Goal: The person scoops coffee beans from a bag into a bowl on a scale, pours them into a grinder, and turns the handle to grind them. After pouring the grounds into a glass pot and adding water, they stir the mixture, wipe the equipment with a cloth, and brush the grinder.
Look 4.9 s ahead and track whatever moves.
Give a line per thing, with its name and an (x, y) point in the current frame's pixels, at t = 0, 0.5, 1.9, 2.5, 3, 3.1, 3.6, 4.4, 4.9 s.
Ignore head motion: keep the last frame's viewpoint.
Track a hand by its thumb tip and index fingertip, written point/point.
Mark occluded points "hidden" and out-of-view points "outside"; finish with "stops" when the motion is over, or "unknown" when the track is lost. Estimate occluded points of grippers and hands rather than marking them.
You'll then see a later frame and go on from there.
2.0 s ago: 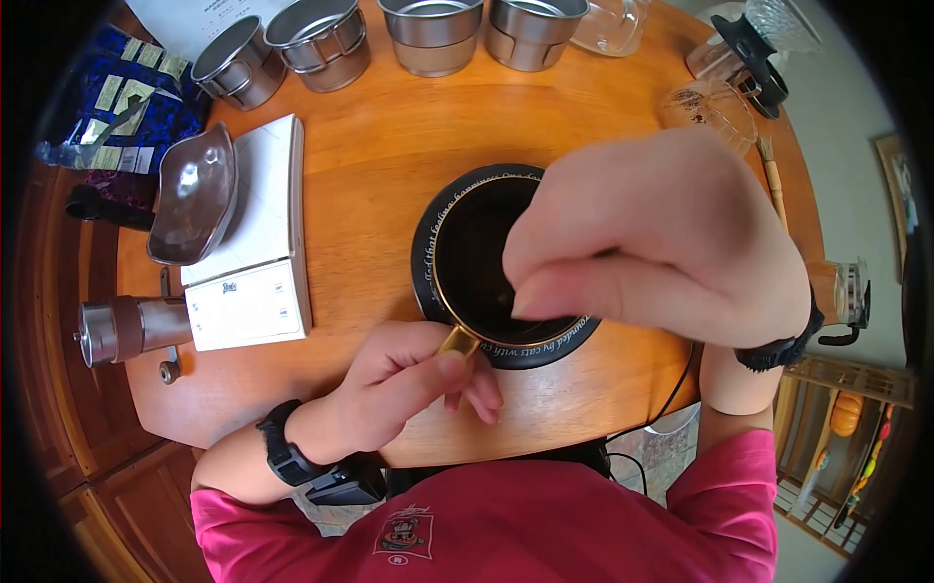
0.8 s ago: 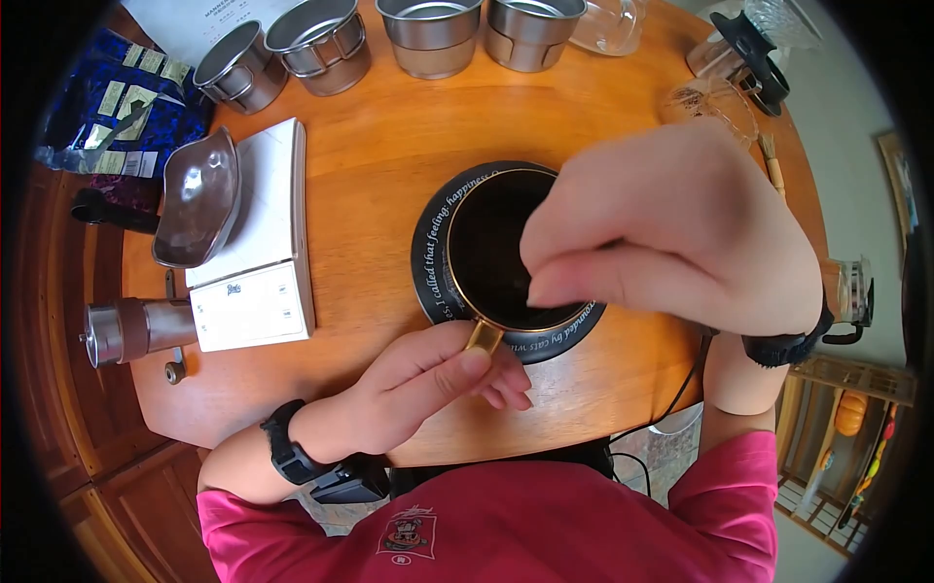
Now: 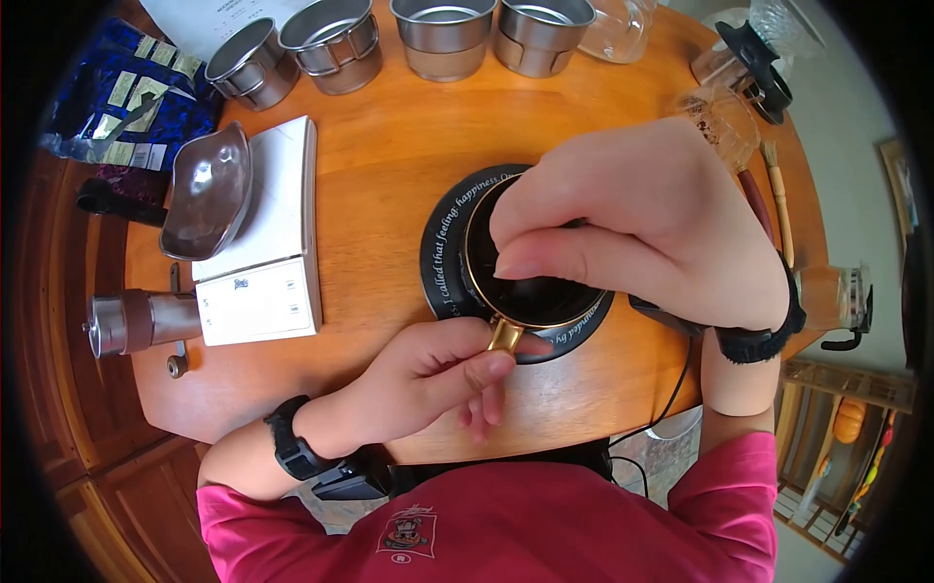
gold spoon with black handle: hidden (599, 211) hidden hidden (624, 266) (624, 266) (624, 268) (578, 282) (599, 289)
left hand: (505, 355)/(541, 353) (496, 364)/(538, 358) (517, 378)/(542, 381) (506, 377)/(534, 359) (507, 386)/(537, 366) (503, 383)/(530, 364) (502, 381)/(530, 363) (503, 397)/(536, 367) (501, 399)/(537, 364)
right hand: (530, 263)/(530, 239) (616, 196)/(622, 191) (643, 312)/(633, 293) (618, 332)/(623, 305) (649, 256)/(647, 249) (619, 304)/(619, 289) (628, 291)/(641, 263) (600, 312)/(608, 283) (625, 298)/(625, 280)

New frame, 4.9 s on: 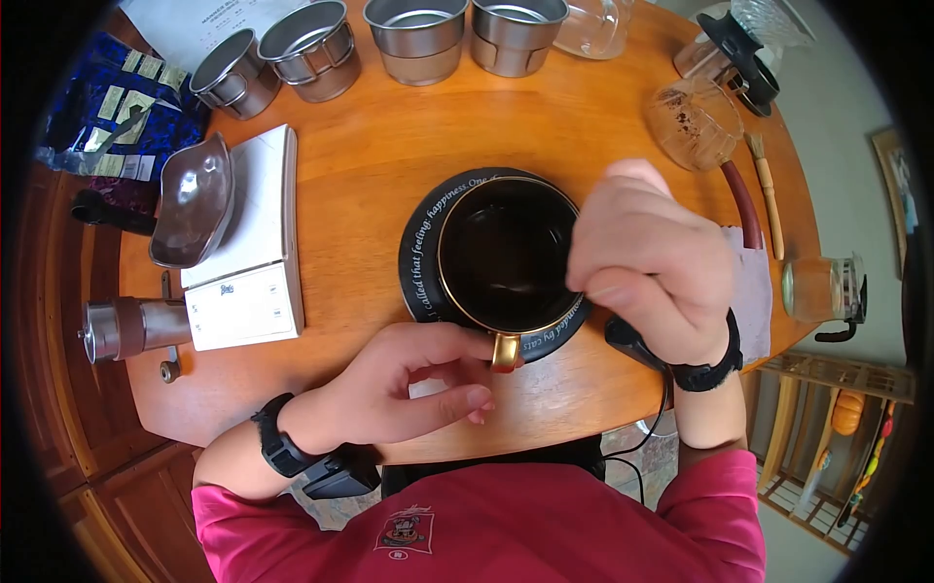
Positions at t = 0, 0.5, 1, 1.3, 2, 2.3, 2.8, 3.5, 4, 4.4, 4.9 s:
gold spoon with black handle: (561, 285) (583, 292) (594, 261) hidden hidden hidden (578, 241) (587, 296) (592, 246) (583, 249) (566, 230)
left hand: (475, 398)/(510, 362) (475, 416)/(520, 359) (478, 436)/(525, 367) (478, 435)/(525, 368) (478, 435)/(524, 365) (478, 436)/(524, 366) (478, 436)/(525, 368) (478, 436)/(525, 367) (475, 420)/(516, 368) (471, 401)/(501, 374) (477, 416)/(516, 370)
right hand: (586, 294)/(589, 276) (597, 301)/(602, 280) (602, 287)/(611, 254) (555, 317)/(565, 279) (550, 299)/(566, 266) (561, 295)/(596, 262) (573, 258)/(600, 234) (583, 294)/(600, 267) (574, 271)/(598, 237) (588, 276)/(607, 248) (580, 261)/(598, 240)

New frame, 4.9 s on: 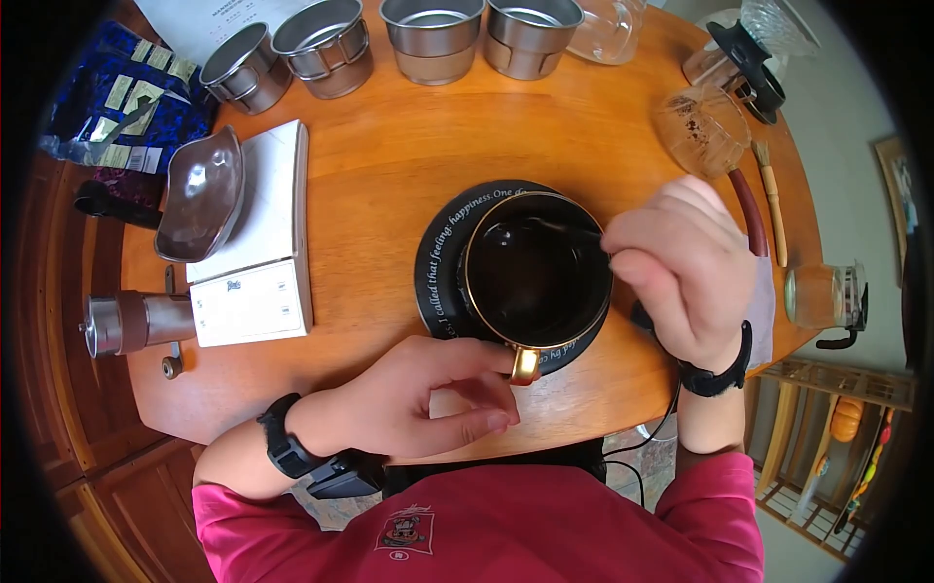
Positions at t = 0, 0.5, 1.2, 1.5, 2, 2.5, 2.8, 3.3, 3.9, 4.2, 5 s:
gold spoon with black handle: (587, 233) (585, 242) (582, 255) (609, 294) (606, 240) (579, 240) (606, 300) (622, 257) (610, 239) (584, 294) (599, 321)
left hand: (490, 417)/(530, 371) (492, 420)/(530, 371) (491, 421)/(530, 373) (488, 419)/(529, 370) (486, 419)/(527, 371) (489, 432)/(534, 372) (493, 441)/(539, 369) stops
right hand: (599, 264)/(617, 244) (578, 307)/(595, 264) (583, 289)/(605, 261) (608, 294)/(635, 268) (612, 258)/(635, 234) (588, 277)/(609, 250) (608, 288)/(619, 272) (626, 241)/(640, 240) (616, 240)/(630, 231) (598, 296)/(611, 280) (567, 360)/(590, 322)

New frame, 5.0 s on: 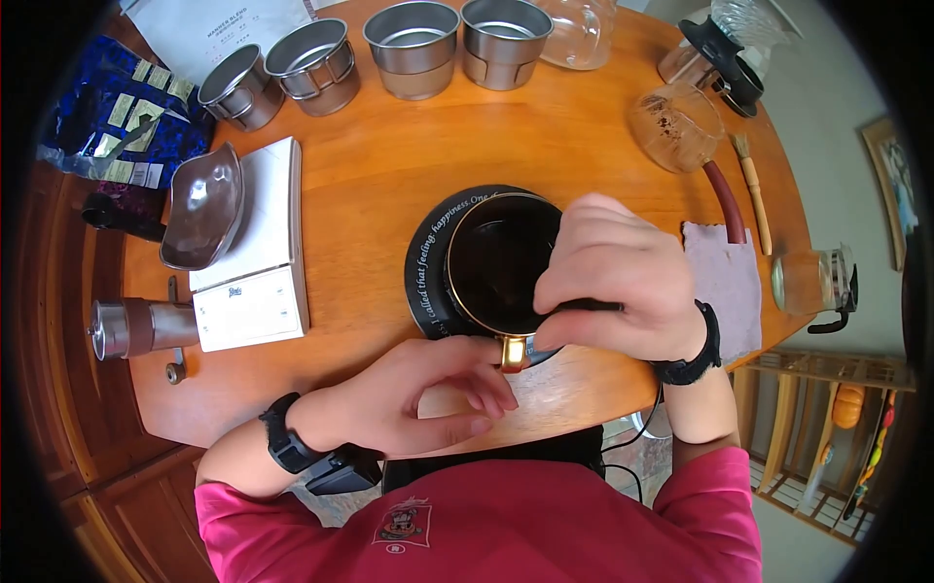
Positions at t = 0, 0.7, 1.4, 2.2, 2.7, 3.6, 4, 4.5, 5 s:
gold spoon with black handle: (562, 305) (569, 246) (576, 283) (561, 233) (565, 245) (565, 246) (573, 259) (551, 262) (543, 254)
right hand: (535, 342)/(553, 305) (572, 248)/(589, 244) (575, 273)/(587, 263) (579, 227)/(587, 227) (575, 236)/(584, 235) (582, 244)/(587, 240) (585, 250)/(591, 247) (564, 263)/(569, 256) (572, 259)/(571, 255)

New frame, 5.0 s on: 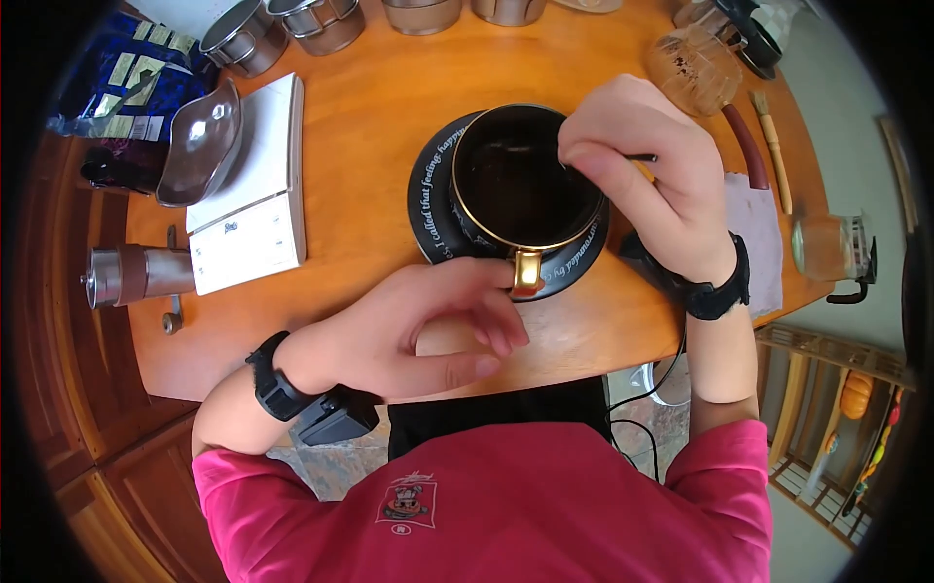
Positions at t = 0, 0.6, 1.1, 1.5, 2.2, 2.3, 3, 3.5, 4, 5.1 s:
gold spoon with black handle: (556, 152) (576, 148) (572, 163) (564, 198) (564, 184) (562, 148) (588, 156) (543, 154) (563, 175) (544, 170)
left hand: (480, 368)/(527, 279) (481, 366)/(532, 281) (480, 367)/(533, 283) (478, 366)/(530, 283) (480, 357)/(528, 285) (481, 359)/(530, 284) (479, 340)/(527, 286) (479, 315)/(514, 269) (487, 318)/(514, 276) (414, 224)/(395, 155)
right hand: (589, 155)/(587, 154) (596, 141)/(602, 137) (585, 152)/(584, 145) (570, 180)/(571, 174) (575, 173)/(578, 165) (589, 155)/(593, 146) (596, 132)/(604, 130) (581, 144)/(580, 141) (577, 158)/(580, 161) (679, 159)/(668, 130)

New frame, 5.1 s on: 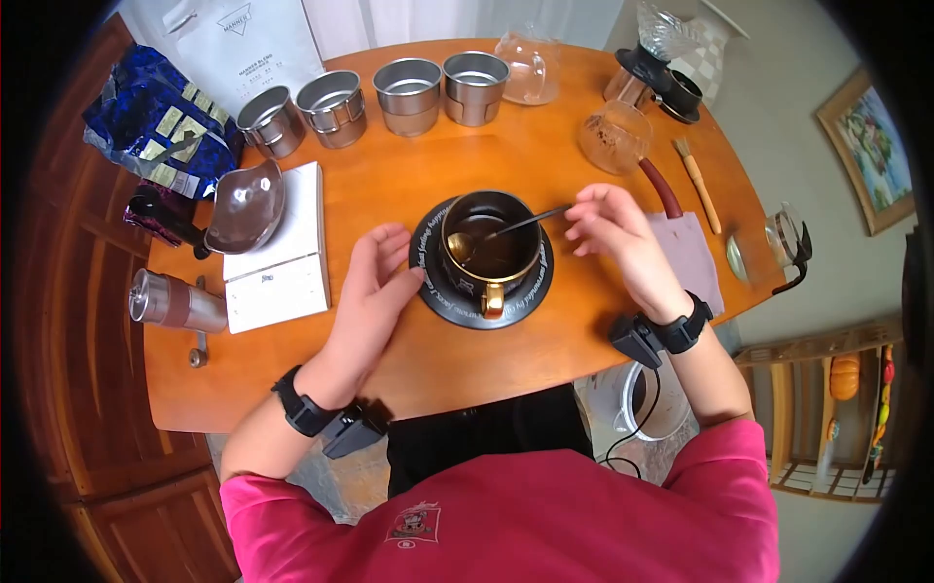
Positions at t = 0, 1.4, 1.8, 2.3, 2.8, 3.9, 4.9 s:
black cup with gold handle: (490, 245) (495, 254) (500, 251) (520, 242) (594, 184) (625, 128) (624, 129)
black saucer with white lettering: (483, 264) (489, 275) (497, 272) (515, 266) (582, 205) (614, 147) (613, 147)
glass pot with red-brown handle: (616, 138) (616, 138) (616, 138) (647, 150) (676, 146) (678, 137) (684, 142)
lilac cloth: (683, 262) (683, 262) (683, 262) (683, 262) (683, 262) (683, 262) (606, 270)
left hand: (419, 273)/(402, 228) (452, 309)/(428, 233) (471, 337)/(432, 227) (478, 338)/(462, 224) (558, 258)/(539, 165) (607, 189)/(568, 122) (609, 309)/(620, 254)
right hand: (591, 209)/(584, 192) (586, 254)/(580, 228) (665, 193)/(675, 178) (687, 200)/(691, 199) (707, 197)/(710, 191) (704, 194)/(712, 183) (620, 277)/(621, 239)

